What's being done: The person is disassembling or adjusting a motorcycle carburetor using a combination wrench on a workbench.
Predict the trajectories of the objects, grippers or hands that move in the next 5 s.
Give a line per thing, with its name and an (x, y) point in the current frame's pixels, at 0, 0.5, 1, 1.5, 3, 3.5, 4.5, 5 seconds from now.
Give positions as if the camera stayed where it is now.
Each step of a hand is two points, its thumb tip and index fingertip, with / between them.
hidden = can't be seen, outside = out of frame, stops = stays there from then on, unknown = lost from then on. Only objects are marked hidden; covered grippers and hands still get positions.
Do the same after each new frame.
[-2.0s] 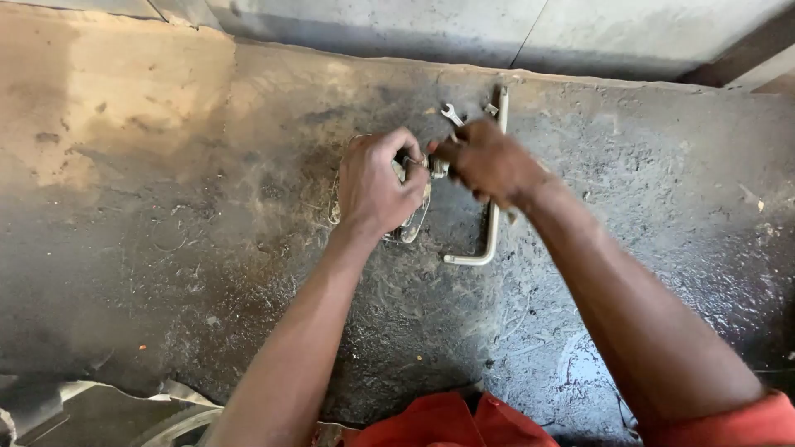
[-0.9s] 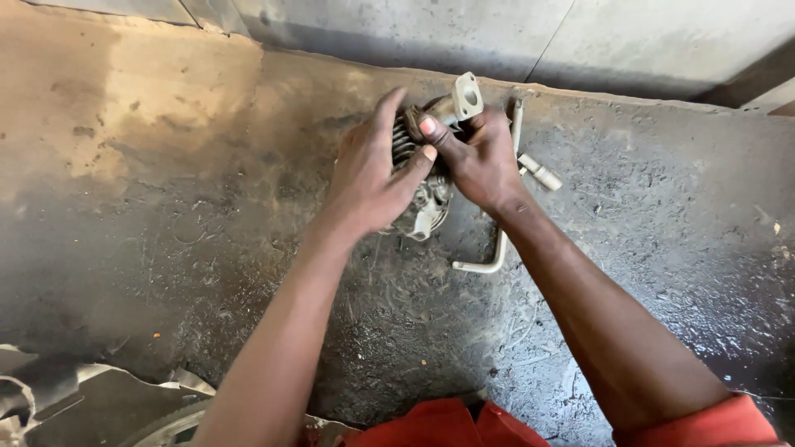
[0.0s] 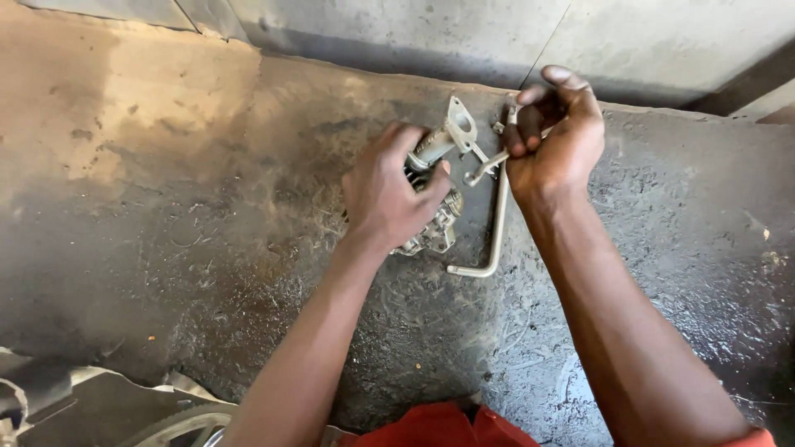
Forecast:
long offset ring spanner: (509, 153) (495, 154) (497, 173) (496, 202) (499, 217) (495, 184) (478, 187) (471, 199)
left hand: (442, 163)/(432, 139) (440, 164)/(434, 146) (437, 162)/(428, 150) (437, 169)/(446, 147) (447, 171)/(458, 145) (439, 172)/(449, 149) stops
right hand: (563, 88)/(550, 72) (551, 124)/(554, 121) (495, 151)/(493, 144) (461, 164)/(467, 186) (483, 170)/(472, 179) (513, 143)/(513, 150) (516, 143)/(506, 156) (501, 151)/(485, 164)

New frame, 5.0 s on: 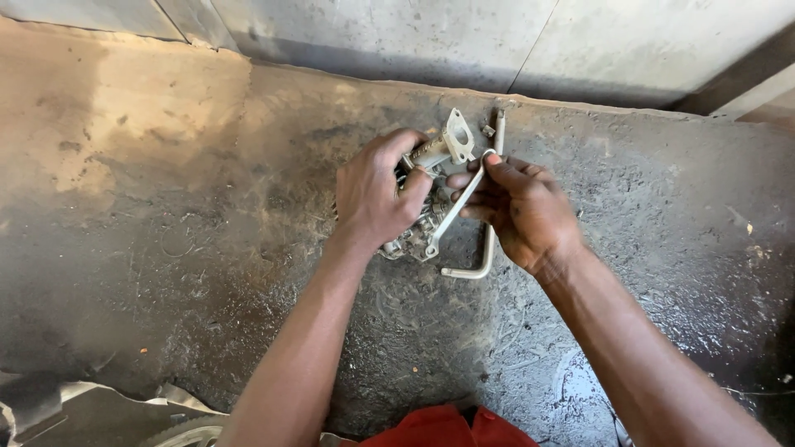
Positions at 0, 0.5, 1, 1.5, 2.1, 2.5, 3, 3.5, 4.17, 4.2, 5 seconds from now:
long offset ring spanner: (462, 202) (478, 222) (475, 219) (478, 203) (481, 184) (472, 224) (471, 223) (487, 212) (477, 202) (477, 201) (471, 224)
left hand: (426, 174)/(437, 149) (424, 175)/(437, 151) (424, 172)/(436, 148) (426, 178)/(439, 153) (426, 181)/(439, 153) (426, 179)/(440, 152) (426, 178)/(436, 152) (439, 182)/(444, 155) (420, 176)/(433, 151) (419, 176)/(432, 150) (438, 162)/(440, 151)
right hand: (490, 154)/(475, 168) (461, 172)/(465, 176) (451, 176)/(450, 174) (447, 171)/(447, 164) (439, 174)/(466, 203) (451, 170)/(445, 192) (453, 176)/(446, 185) (452, 167)/(473, 195) (456, 166)/(458, 189) (462, 166)/(455, 184) (445, 163)/(440, 192)

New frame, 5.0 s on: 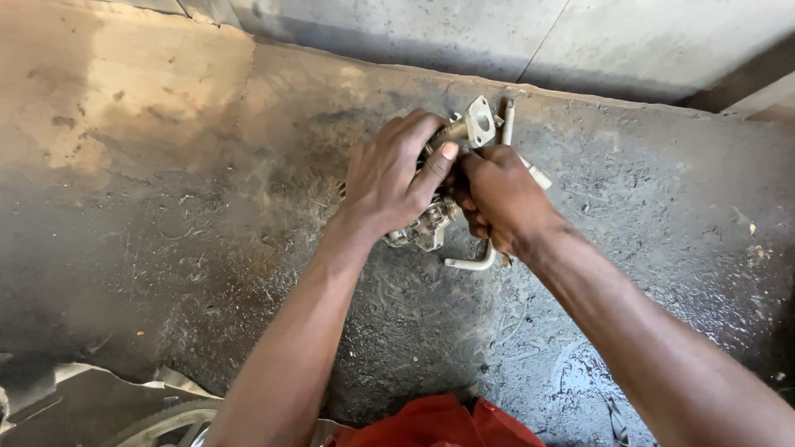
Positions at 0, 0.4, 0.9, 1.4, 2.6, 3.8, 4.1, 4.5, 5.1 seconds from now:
long offset ring spanner: (482, 214) (483, 211) (484, 207) (481, 213) (490, 217) (492, 206) (492, 198) (492, 220) hidden
right hand: (458, 150)/(452, 180) (456, 150)/(454, 191) (463, 162)/(460, 190) (460, 160)/(455, 177) (466, 167)/(458, 188) (449, 155)/(464, 202) (459, 160)/(468, 187) (472, 166)/(464, 188) (467, 170)/(464, 205)

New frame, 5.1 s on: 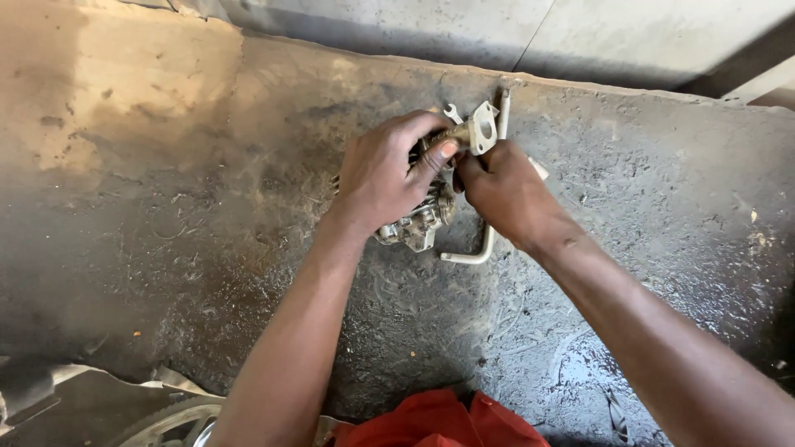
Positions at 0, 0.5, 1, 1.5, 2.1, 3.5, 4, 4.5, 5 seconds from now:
finned metal engine part with flanged intake pipe: (409, 189) (400, 184) (402, 191) (396, 192) (397, 194) (436, 186) (432, 195) (428, 193) (421, 203)
long offset ring spanner: hidden hidden (477, 210) (470, 231) (464, 228) (515, 199) (494, 209) (491, 208) (487, 228)
left hand: (455, 139)/(453, 128) (443, 136)/(442, 123) (449, 145)/(449, 137) (446, 146)/(444, 139) (449, 145)/(448, 142) (488, 157)/(458, 133) (463, 132)/(441, 152) (433, 134)/(432, 151) (429, 147)/(426, 163)
right hand: (457, 162)/(456, 198) (445, 153)/(457, 180) (454, 171)/(460, 199) (453, 176)/(445, 199) (452, 168)/(441, 180) (480, 162)/(477, 179) (466, 168)/(459, 191) (462, 168)/(456, 194) (475, 176)/(475, 191)

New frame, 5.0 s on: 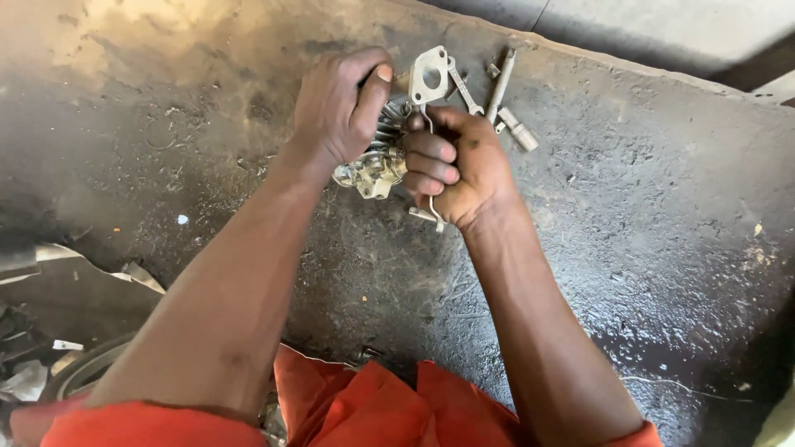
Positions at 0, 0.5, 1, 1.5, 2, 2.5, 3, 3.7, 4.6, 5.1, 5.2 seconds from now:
finned metal engine part with flanged intake pipe: (376, 134) (374, 143) (376, 148) (375, 148) (384, 143) (384, 143) (373, 135) (375, 153) (379, 149) stops
long offset ring spanner: (432, 168) (406, 183) (436, 181) (430, 191) (435, 183) (448, 160) (413, 178) (411, 182) (436, 194) (424, 190) (426, 188)
left hand: (385, 71)/(391, 96) (385, 86)/(390, 104) (379, 99)/(382, 114) (389, 94)/(388, 114) (396, 90)/(393, 110) (384, 85)/(380, 109) (387, 73)/(381, 100) (392, 91)/(388, 114) (391, 87)/(392, 113) (394, 77)/(390, 108) (391, 76)/(388, 106)
right hand: (431, 112)/(421, 124) (416, 117)/(404, 127) (408, 135)/(401, 165) (418, 133)/(412, 147) (426, 124)/(415, 143) (413, 126)/(408, 153) (417, 119)/(397, 134) (416, 130)/(407, 130) (425, 140)/(414, 157) (422, 135)/(411, 145) (421, 125)/(409, 147)

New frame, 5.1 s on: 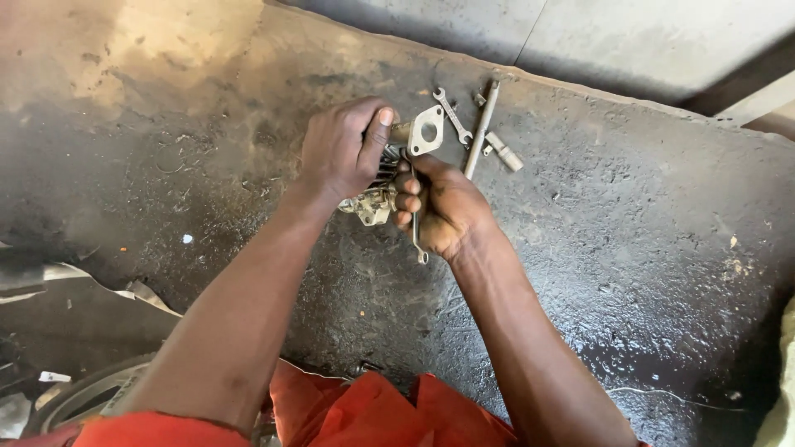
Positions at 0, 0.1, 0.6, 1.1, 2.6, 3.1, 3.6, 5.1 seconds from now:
long offset ring spanner: (415, 207) (416, 204) (432, 194) (427, 213) (432, 198) (446, 190) (447, 208) (429, 183)
left hand: (386, 107)/(383, 134) (384, 106)/(381, 132) (387, 113)/(383, 142) (390, 120)/(383, 141) (416, 113)/(399, 134) (406, 109)/(394, 130) (400, 121)/(390, 141) (377, 113)/(371, 135)
right hand: (412, 158)/(402, 167) (411, 148)/(400, 169) (413, 170)/(420, 201) (420, 164)/(407, 174) (438, 158)/(429, 162) (430, 147)/(417, 166) (438, 168)/(421, 187) (394, 153)/(412, 198)

